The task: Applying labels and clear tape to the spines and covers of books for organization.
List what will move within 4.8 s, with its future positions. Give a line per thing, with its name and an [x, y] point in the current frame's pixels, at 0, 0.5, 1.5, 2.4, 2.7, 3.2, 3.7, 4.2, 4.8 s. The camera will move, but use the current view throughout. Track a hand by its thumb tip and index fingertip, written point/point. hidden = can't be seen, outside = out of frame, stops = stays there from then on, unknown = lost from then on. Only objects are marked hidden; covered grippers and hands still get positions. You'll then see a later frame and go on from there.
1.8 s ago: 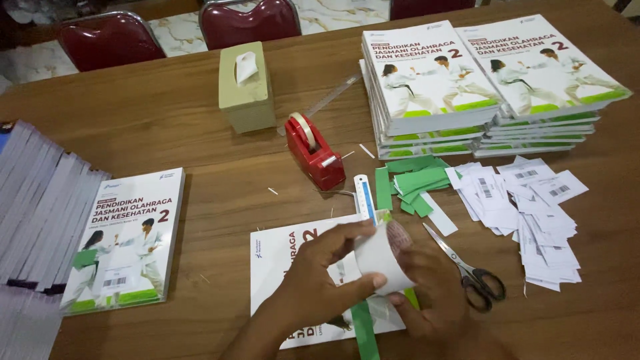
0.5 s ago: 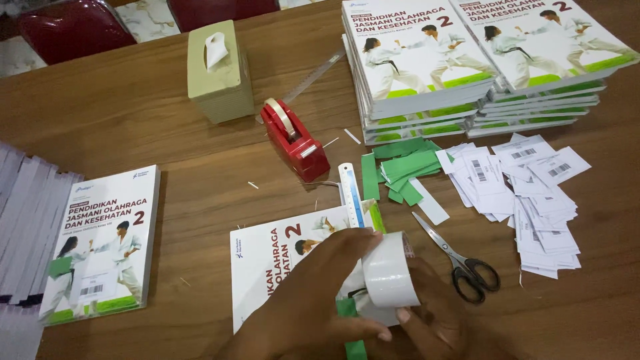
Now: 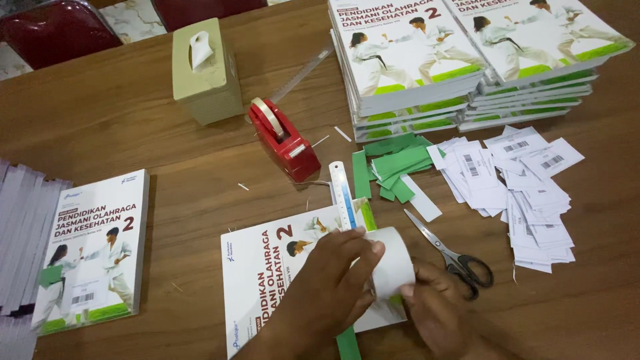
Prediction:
roll of wide clear tape: [389, 262] [389, 263] [377, 257] [383, 255] [378, 259] [376, 259] [380, 258] [380, 259] [387, 249]
left hand: [372, 290]/[381, 249] [388, 314]/[357, 226] [355, 258]/[353, 225] [380, 294]/[364, 228] [360, 256]/[366, 243] [350, 244]/[366, 257] [381, 303]/[372, 225] [385, 305]/[374, 230] [379, 272]/[360, 225]
right hand: [405, 292]/[385, 277] [414, 303]/[392, 280] [394, 295]/[378, 273] [404, 294]/[384, 272] [402, 301]/[381, 279] [402, 295]/[379, 274] [401, 288]/[381, 262] [401, 292]/[380, 258] [387, 289]/[374, 276]

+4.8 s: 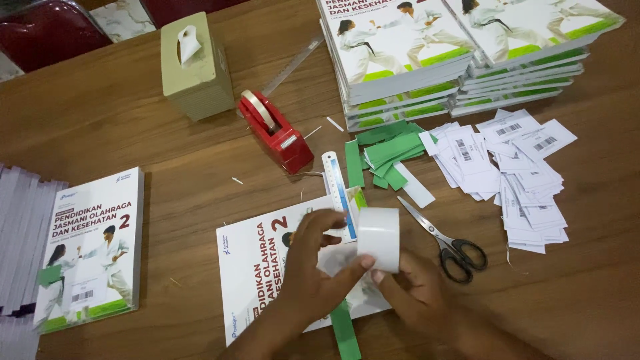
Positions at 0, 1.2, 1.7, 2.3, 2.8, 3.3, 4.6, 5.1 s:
roll of wide clear tape: [378, 240] [373, 268] [378, 242] [399, 247] [403, 254] [403, 252] [394, 255] [383, 258]
left hand: [368, 263]/[349, 217] [371, 291]/[359, 231] [359, 268]/[360, 242] [363, 269]/[360, 258] [362, 275]/[364, 267] [370, 276]/[365, 262] [372, 281]/[370, 263] [363, 281]/[365, 279]
right hand: [379, 280]/[366, 268] [391, 294]/[385, 261] [396, 304]/[416, 254] [378, 284]/[373, 250] [383, 289]/[377, 258] [384, 289]/[401, 235] [382, 295]/[374, 262] [380, 297]/[369, 281]

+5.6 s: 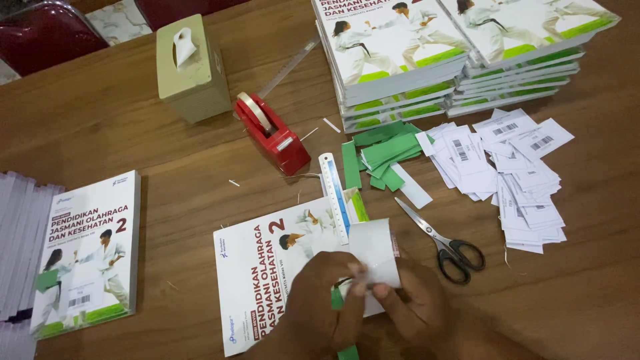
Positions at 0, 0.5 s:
left hand: [363, 286]/[354, 268] [349, 265]/[354, 255]

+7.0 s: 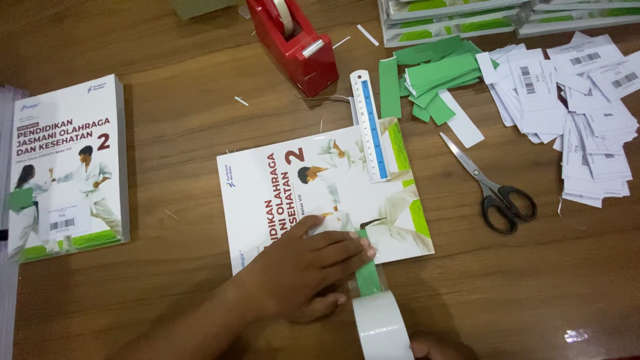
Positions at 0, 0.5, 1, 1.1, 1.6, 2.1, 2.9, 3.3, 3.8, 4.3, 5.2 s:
roll of wide clear tape: hidden hidden [379, 318] [380, 317] [391, 292] [449, 338] [362, 237] [369, 241] [392, 274] [388, 270] [372, 268]
white physical education textbook: [322, 203] [324, 205] [316, 216] [314, 213] [308, 217] [352, 328] [345, 278] [342, 270] [345, 271] [344, 271] [344, 281]
green paper label strip: [366, 268] [367, 267] [360, 268] [360, 268] [354, 220] [390, 279] [338, 207] [338, 207] [338, 207] [338, 207] [347, 222]
left hand: [339, 300]/[371, 252] [345, 305]/[372, 255] [334, 287]/[346, 231] [333, 282]/[335, 222] [304, 249]/[300, 221] [323, 304]/[298, 269] [337, 265]/[312, 211] [338, 263]/[312, 207] [341, 261]/[314, 206] [340, 263]/[313, 206] [338, 275]/[348, 205]

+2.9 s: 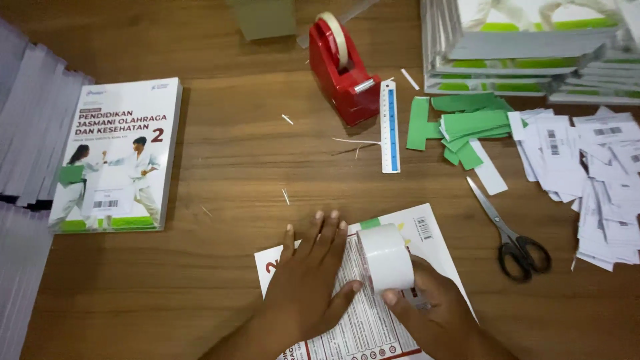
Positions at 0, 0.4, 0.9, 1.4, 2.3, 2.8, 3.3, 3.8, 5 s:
roll of wide clear tape: [385, 258] [389, 263] [403, 300] [401, 295] [390, 290] [384, 253] [359, 243] [370, 257] [385, 259]
white physical education textbook: [365, 295] [365, 290] [367, 291] [364, 290] [360, 294] [364, 286] [389, 289] [417, 281] [413, 278]
black-handled scissors: [508, 234] [508, 234] [508, 234] [508, 234] [508, 234] [508, 234] [508, 234] [508, 234] [472, 331]
green paper label strip: [370, 224] [370, 224] [370, 224] [370, 224] [376, 241] [345, 230] [326, 288] [366, 324] [366, 324]
left hand: [358, 281]/[341, 226] [360, 279]/[342, 222] [362, 278]/[343, 221] [361, 280]/[343, 221] [359, 290]/[376, 225] [350, 278]/[339, 216] outside/[313, 292] outside/[342, 287] [375, 291]/[384, 236]
right hand: [390, 299]/[383, 265] [399, 294]/[392, 270] [411, 332]/[405, 304] [412, 334]/[407, 307] [408, 324]/[393, 310] [378, 294]/[404, 241] [393, 246]/[392, 217] [393, 249]/[394, 222] [578, 333]/[599, 301]

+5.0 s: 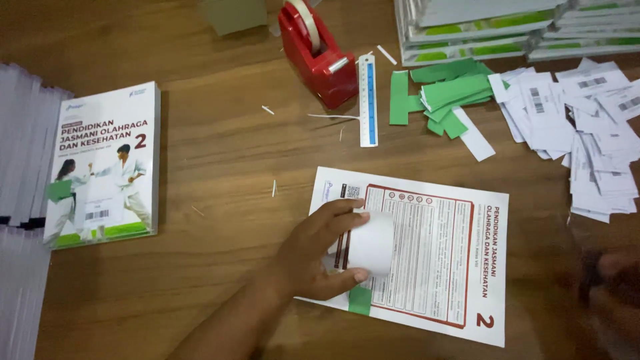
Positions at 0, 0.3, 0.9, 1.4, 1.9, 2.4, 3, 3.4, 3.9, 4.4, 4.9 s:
roll of wide clear tape: [370, 243] [371, 243] [371, 240] [370, 239] [370, 240] [370, 239] [364, 242] [306, 184] [296, 141] [290, 147] [290, 147]
white physical education textbook: [405, 254] [405, 254] [405, 254] [405, 254] [405, 254] [405, 254] [405, 254] [405, 254] [405, 254] [408, 275] [396, 249]
black-handled scissors: [472, 307] [465, 331] [431, 307] [426, 306] [427, 306] [429, 305] [439, 308] [464, 242] [402, 189] [309, 131] [285, 123]
left hand: [364, 275]/[367, 219] [367, 272]/[366, 216] [367, 276]/[369, 213] [365, 279]/[368, 214] [366, 280]/[369, 213] [365, 282]/[369, 213] [359, 274]/[359, 208] [317, 209]/[275, 131] [326, 165]/[260, 101] [330, 282]/[337, 242] [332, 276]/[327, 237]
right hand: [583, 299]/[602, 265] [579, 300]/[569, 303] [462, 357]/[462, 307] [459, 356]/[463, 309] outside/[475, 311] [456, 353]/[475, 314] [462, 342]/[474, 313] [487, 291]/[485, 241] [417, 214]/[410, 189] [329, 145]/[331, 142] [322, 149]/[317, 130]

